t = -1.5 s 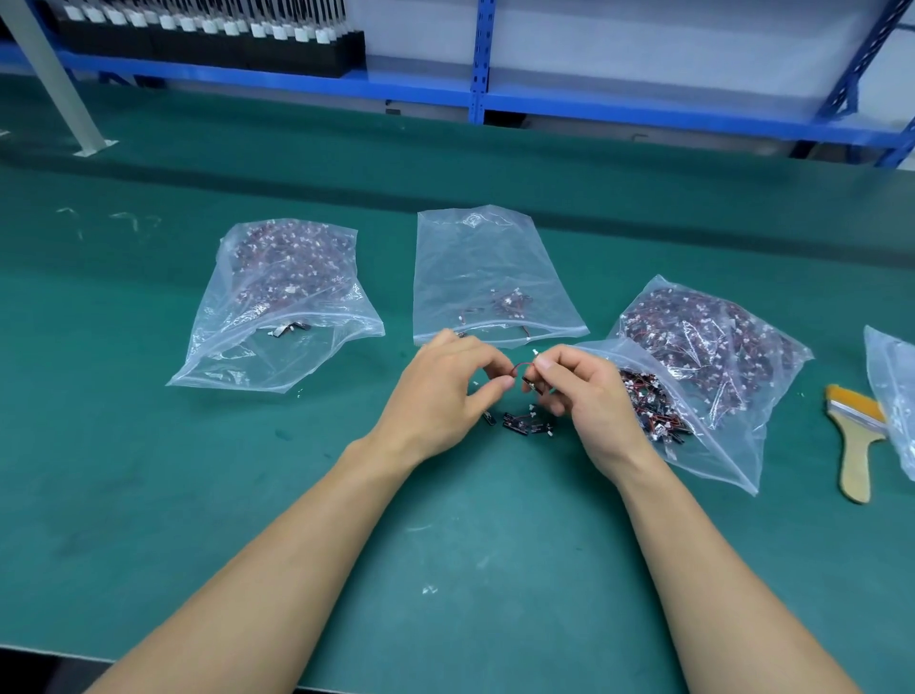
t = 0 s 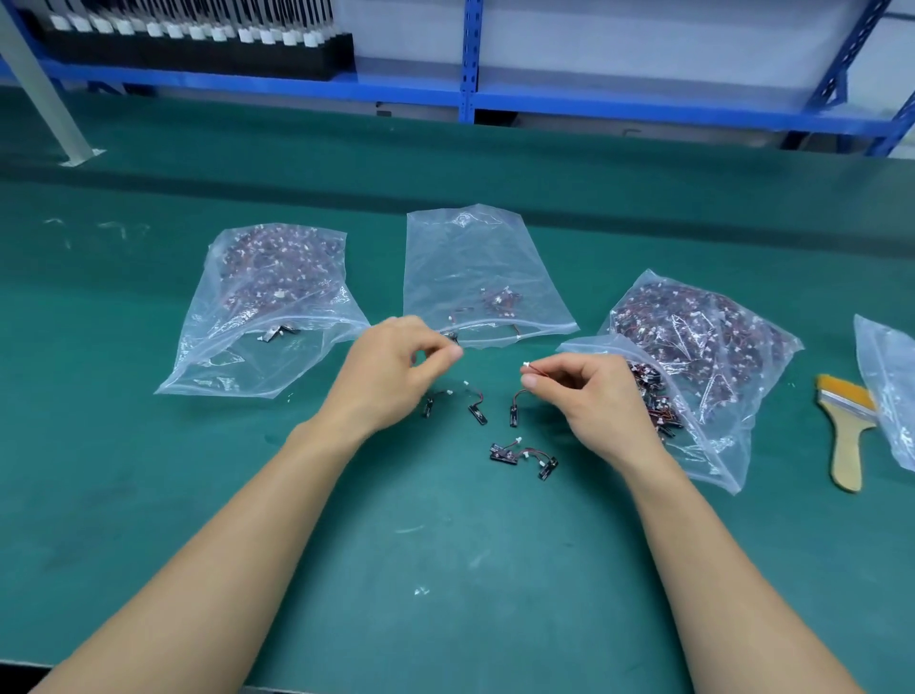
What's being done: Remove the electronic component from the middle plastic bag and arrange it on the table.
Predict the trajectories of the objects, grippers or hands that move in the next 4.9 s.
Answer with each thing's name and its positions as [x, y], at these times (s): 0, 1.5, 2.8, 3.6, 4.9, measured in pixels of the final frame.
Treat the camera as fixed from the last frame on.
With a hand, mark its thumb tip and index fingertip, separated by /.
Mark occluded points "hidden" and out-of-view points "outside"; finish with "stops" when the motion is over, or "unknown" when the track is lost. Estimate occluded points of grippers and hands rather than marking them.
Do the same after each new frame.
small wired circuit board: [452, 338] [399, 408] hidden hidden hidden
small wired circuit board: hidden hidden hidden [440, 446] [384, 468]
small wired circuit board: hidden hidden [430, 418] [485, 377] [450, 421]
left hand: [455, 346]/[458, 359] [400, 372]/[412, 369] [410, 381]/[419, 382] [431, 439]/[437, 430] [432, 407]/[432, 416]
right hand: [522, 380]/[522, 373] [564, 421]/[523, 397] [434, 423]/[435, 425] [488, 381]/[488, 378] [457, 416]/[455, 412]

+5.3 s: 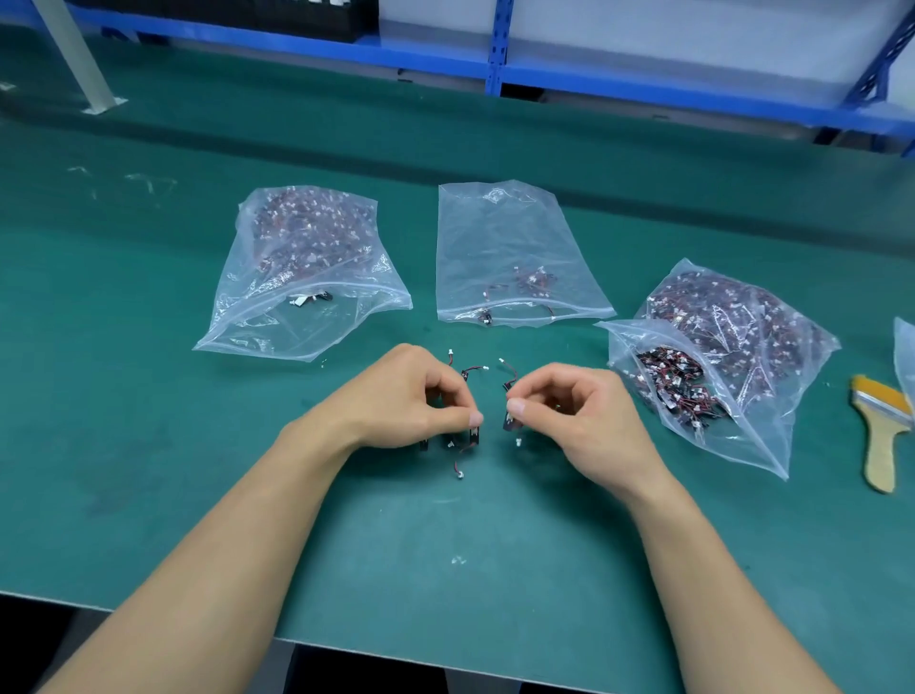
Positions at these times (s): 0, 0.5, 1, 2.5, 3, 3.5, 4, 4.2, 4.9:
small wired circuit board: [509, 419] [505, 450] stops
small wired circuit board: hidden hidden hidden hidden [529, 435] [545, 459] stops
left hand: [479, 417]/[473, 429] [485, 399]/[464, 408] [482, 329]/[480, 311] [435, 321]/[465, 289] [446, 328]/[464, 298] [456, 335]/[466, 307] [453, 334]/[465, 305] [447, 329]/[467, 297] [456, 333]/[468, 303]
right hand: [506, 405]/[512, 406] [494, 424]/[493, 413] [538, 331]/[527, 329] [481, 322]/[484, 317] [539, 450]/[546, 447] [575, 423]/[585, 425] [576, 433]/[588, 437] [550, 375]/[558, 382] [539, 409]/[545, 408]

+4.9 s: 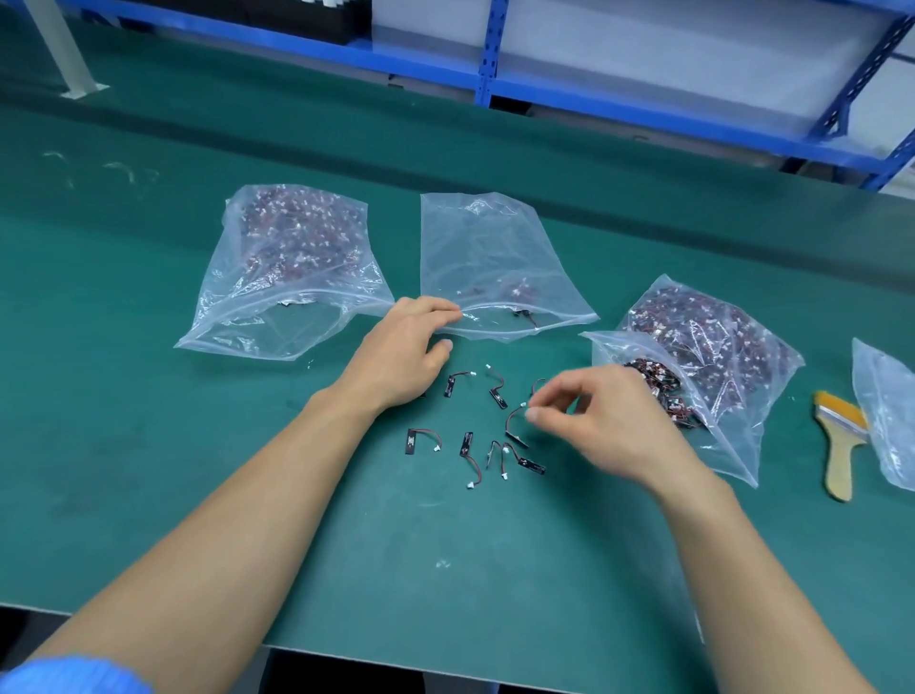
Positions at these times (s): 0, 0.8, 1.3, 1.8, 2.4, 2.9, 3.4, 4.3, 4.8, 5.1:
small wired circuit board: [516, 436] hidden hidden [579, 463] stops
left hand: [445, 339]/[458, 309] [452, 343]/[460, 317] [452, 344]/[461, 318] [442, 340]/[459, 326] [418, 327]/[450, 315] stops
right hand: [525, 415]/[531, 415] [539, 448]/[566, 469] [530, 450]/[555, 470] [547, 391]/[570, 429] [575, 358]/[566, 374] [573, 364]/[567, 377] stops

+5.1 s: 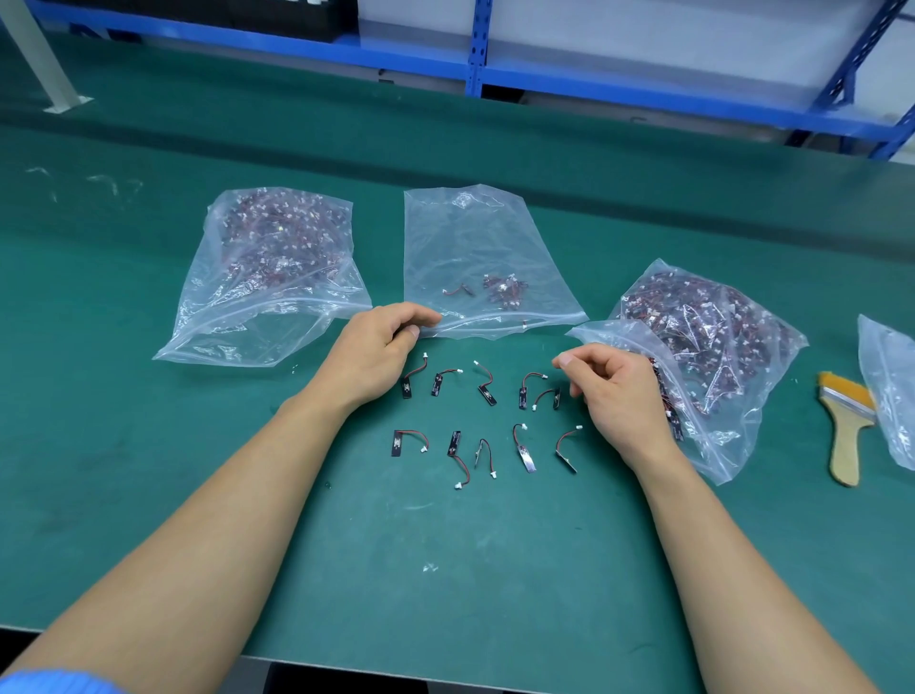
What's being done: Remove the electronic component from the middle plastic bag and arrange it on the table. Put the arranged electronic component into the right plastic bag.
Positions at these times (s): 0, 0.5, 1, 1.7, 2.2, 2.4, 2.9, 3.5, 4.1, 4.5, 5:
handful of wired components: hidden hidden hidden [512, 425] [553, 410] [533, 406] [492, 412] [505, 392] [540, 388] [671, 363] [656, 370]
left hand: [407, 327]/[435, 319] [407, 328]/[435, 319] [418, 333]/[439, 320] [476, 450]/[459, 352] [592, 447]/[566, 374] [554, 411]/[551, 400] [502, 388]/[499, 349] [526, 402]/[501, 390] [552, 363]/[523, 383] [683, 366]/[675, 364] [655, 383]/[656, 350]
right hand: [562, 358]/[556, 371] [561, 357]/[555, 371] [561, 357]/[555, 371] [558, 357]/[553, 370] [562, 356]/[555, 369] [560, 358]/[557, 371] [559, 360]/[557, 377] [552, 362]/[551, 374] [674, 358]/[667, 348] [679, 333]/[672, 335] [677, 342]/[673, 345]

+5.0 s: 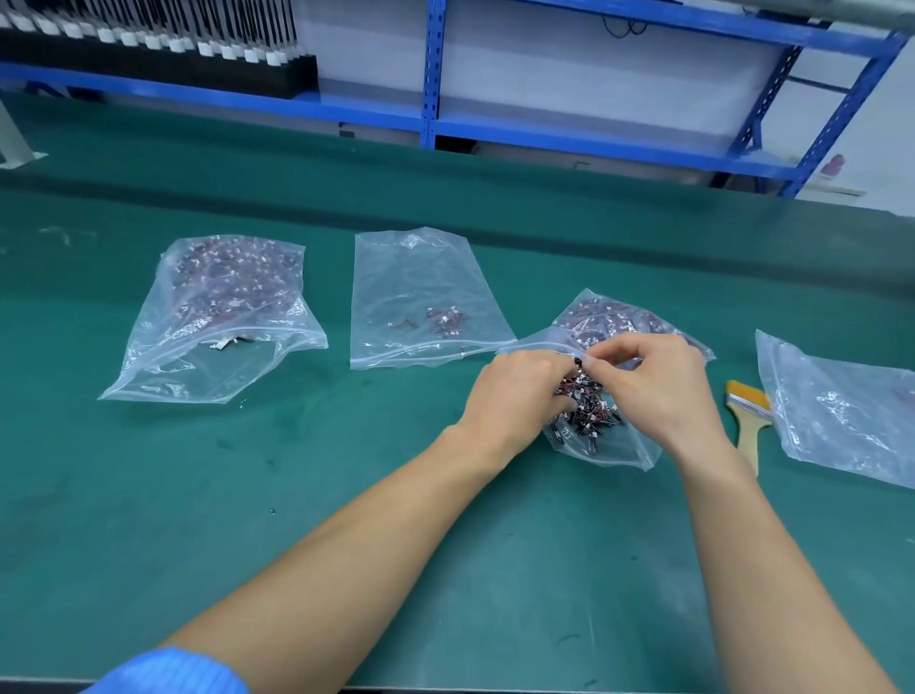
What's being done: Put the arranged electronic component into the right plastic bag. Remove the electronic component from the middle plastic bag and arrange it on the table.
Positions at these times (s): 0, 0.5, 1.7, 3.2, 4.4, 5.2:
nearly empty clear zip bag: [423, 299] [423, 299] [423, 299] [392, 291] [428, 301] [428, 301]
tangled bunch of wired components: [446, 321] [446, 321] [446, 321] [439, 341] [383, 429] [376, 451]
left hand: [574, 397]/[574, 369] [586, 426]/[563, 425] [432, 389]/[433, 364] [432, 354]/[438, 353] [378, 404]/[388, 379] [395, 446]/[385, 438]
right hand: [588, 360]/[583, 362] [585, 361]/[583, 364] [450, 366]/[439, 365] [478, 389]/[459, 325] [472, 372]/[451, 359] [422, 398]/[417, 397]

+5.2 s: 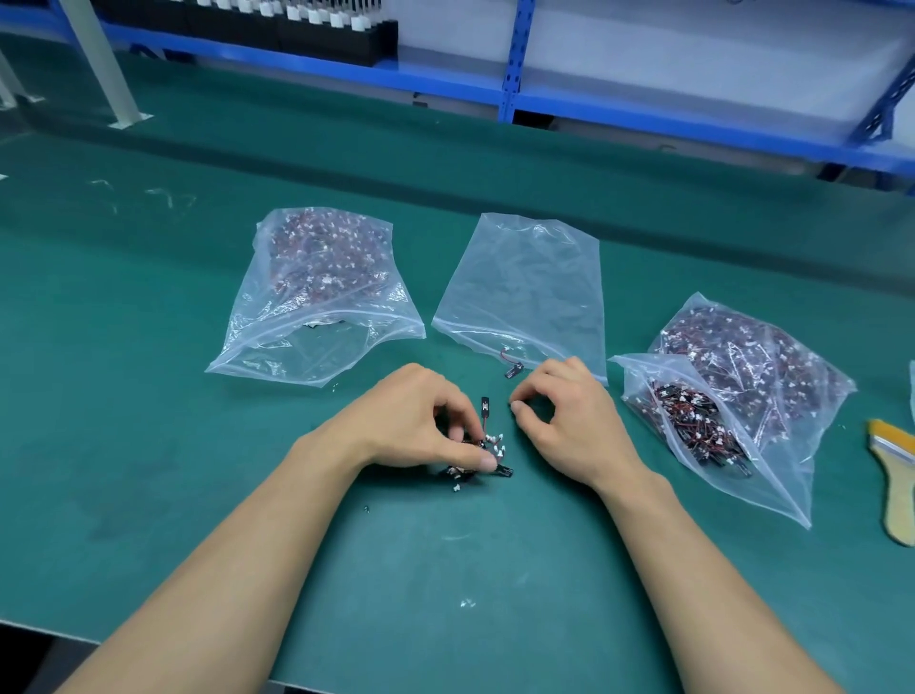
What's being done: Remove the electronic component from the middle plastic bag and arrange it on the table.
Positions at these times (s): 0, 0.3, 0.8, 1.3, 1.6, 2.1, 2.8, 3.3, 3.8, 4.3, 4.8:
small wired circuit board: [485, 406] [484, 409] [468, 406] [469, 382] [452, 384] [441, 392] hidden hidden hidden hidden hidden
small wired circuit board: [513, 369] [514, 376] [511, 398] [516, 402] [508, 396] hidden hidden hidden hidden hidden hidden
small wired circuit board: hidden hidden hidden [482, 422] [482, 422] [480, 421] [501, 399] [483, 398] stops
small wired circuit board: hidden hidden hidden hidden hidden hidden hidden hidden [480, 433] [495, 392] [510, 402]
left hand: [498, 456]/[483, 443] [486, 408]/[497, 402] [468, 398]/[476, 391] [457, 380]/[460, 384] [442, 388]/[448, 388] [438, 374]/[442, 378] [500, 401]/[520, 385] [477, 394]/[486, 383] [476, 411]/[477, 410] [486, 435]/[483, 430] [492, 443]/[475, 447]
right hand: [519, 401]/[514, 399] [516, 399]/[510, 380] [513, 410]/[505, 387] [515, 406]/[509, 406] [508, 404]/[499, 394] [482, 422]/[474, 412] [538, 395]/[531, 387] [484, 433]/[483, 431] [498, 414]/[501, 421] [530, 383]/[529, 394] [537, 392]/[536, 382]

